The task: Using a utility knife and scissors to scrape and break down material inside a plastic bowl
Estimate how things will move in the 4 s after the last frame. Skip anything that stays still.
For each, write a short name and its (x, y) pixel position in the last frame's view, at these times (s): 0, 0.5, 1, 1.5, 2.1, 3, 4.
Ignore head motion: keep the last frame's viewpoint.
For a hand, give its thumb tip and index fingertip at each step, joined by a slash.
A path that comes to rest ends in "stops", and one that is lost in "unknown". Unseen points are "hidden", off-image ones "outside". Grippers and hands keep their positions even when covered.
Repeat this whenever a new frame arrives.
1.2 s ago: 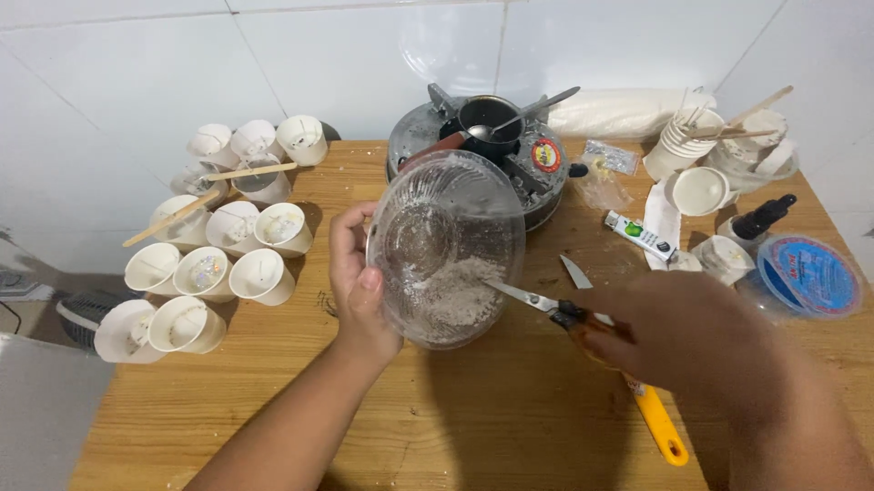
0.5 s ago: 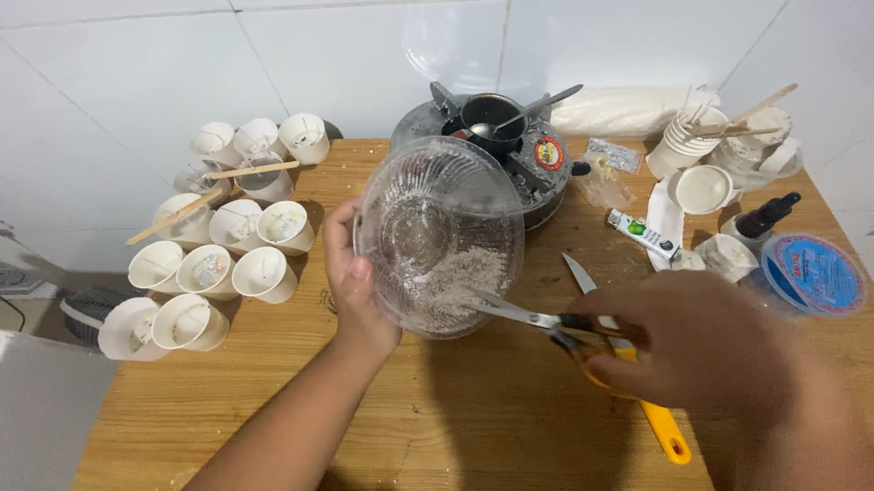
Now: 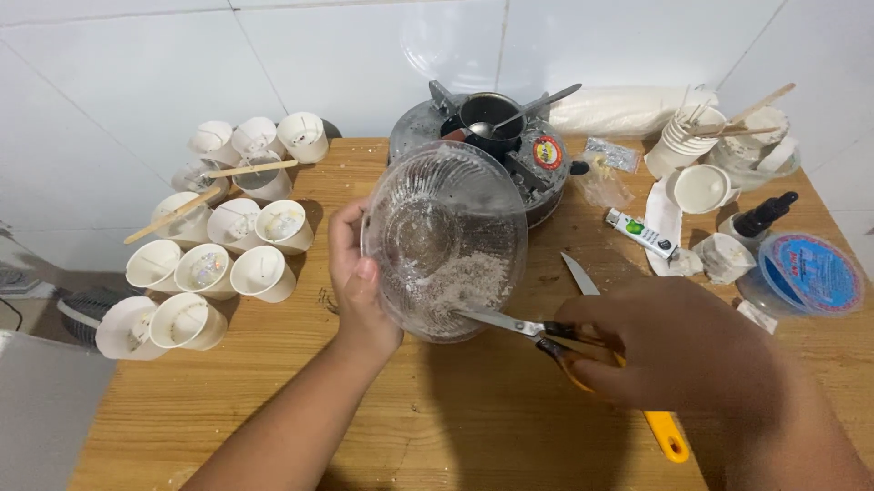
scissors with black and orange handles: (534, 330) (535, 321) (537, 319) (543, 324) (549, 312) stops
right hand: (581, 364)/(577, 350) (582, 352)/(565, 323) (587, 342)/(590, 347) (591, 347)/(561, 322) (593, 335)/(557, 298) (596, 333)/(575, 301) (589, 331)/(570, 296)

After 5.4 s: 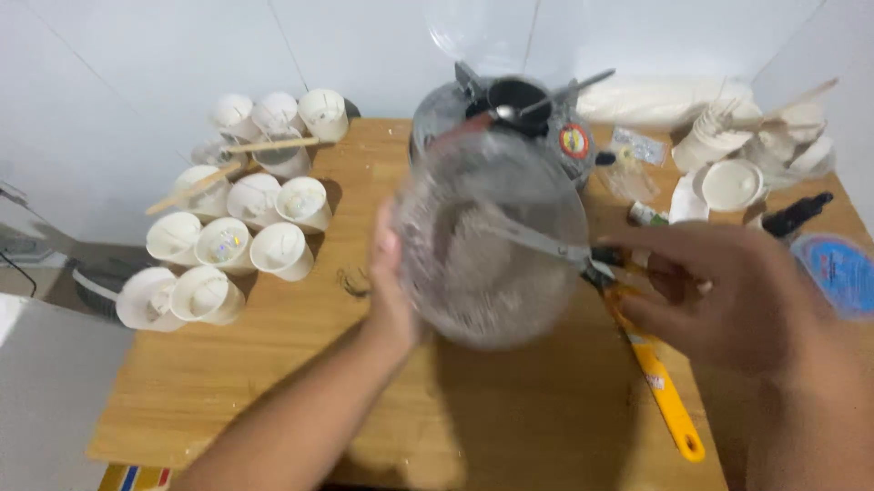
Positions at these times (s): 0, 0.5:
clear plastic bowl: (490, 239) (475, 228)

